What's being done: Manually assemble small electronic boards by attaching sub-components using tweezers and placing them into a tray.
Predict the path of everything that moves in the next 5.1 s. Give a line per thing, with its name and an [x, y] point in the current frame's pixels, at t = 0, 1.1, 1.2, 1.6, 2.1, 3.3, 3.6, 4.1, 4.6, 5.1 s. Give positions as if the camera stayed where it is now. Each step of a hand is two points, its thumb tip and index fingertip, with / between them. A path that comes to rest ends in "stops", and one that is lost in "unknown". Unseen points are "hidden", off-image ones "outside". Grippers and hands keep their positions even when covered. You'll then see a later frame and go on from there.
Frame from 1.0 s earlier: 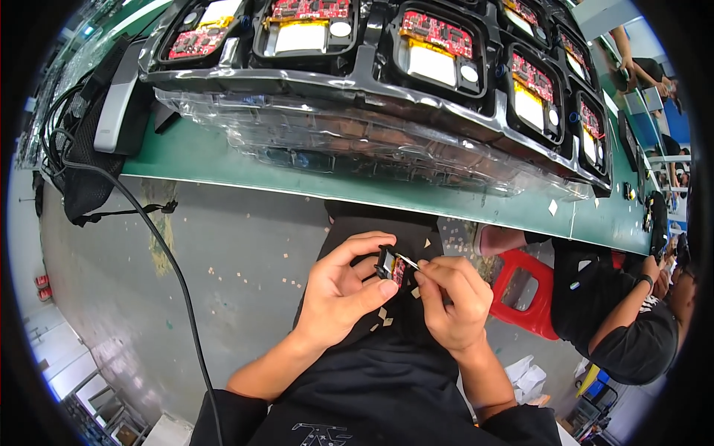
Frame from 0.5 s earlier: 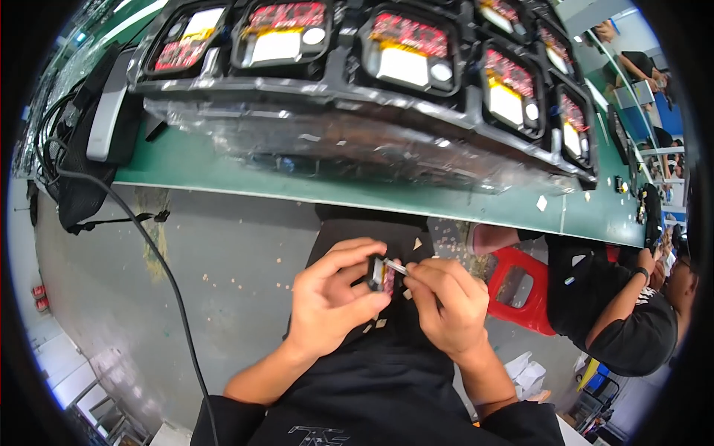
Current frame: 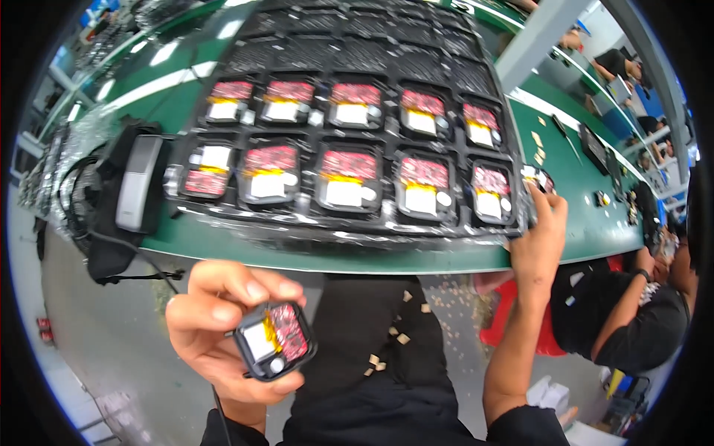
black square module with red circuit board: [274, 340] [260, 51] [253, 51] [253, 51] [253, 51] [253, 51] [253, 51] [253, 51] hidden hidden
black square module with red circuit board: [529, 178] [526, 191] [525, 194] [528, 239] [382, 326] [376, 325] [358, 339] [200, 219] [299, 50] [323, 42]
black square module with red circuit board: [544, 182] [544, 182] [544, 182] [544, 182] [544, 182] [544, 182] [544, 182] [544, 192] [540, 190] [536, 205]
left hand: [318, 390]/[231, 305] [242, 63]/[245, 48] [230, 60]/[237, 39] [410, 378]/[419, 375] [380, 350]/[380, 298] [381, 344]/[371, 298] [357, 380]/[348, 311] [197, 230]/[172, 156] [290, 42]/[293, 25] [324, 63]/[354, 32]
right hand: [520, 203]/[535, 186] [521, 207]/[531, 197] [521, 208]/[528, 199] [517, 262]/[541, 245] [391, 358]/[421, 310] [400, 319]/[398, 309] [450, 300]/[457, 289] [537, 198]/[548, 193] [535, 198]/[545, 192] [529, 212]/[537, 207]

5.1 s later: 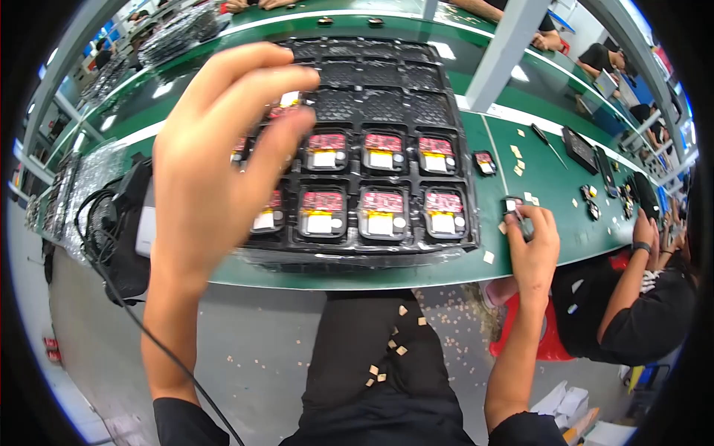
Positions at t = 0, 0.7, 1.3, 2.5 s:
black square module with red circuit board: [517, 214] [392, 344] [354, 327] [361, 334]
metal tweezers: hidden [430, 373] [392, 351] [381, 332]
left hand: [290, 122]/[307, 95] [358, 336]/[391, 314] [360, 343]/[348, 301] [368, 352]/[357, 313]
right hand: [510, 222]/[518, 215] [393, 370]/[403, 346] [370, 361]/[368, 330] [384, 338]/[384, 327]

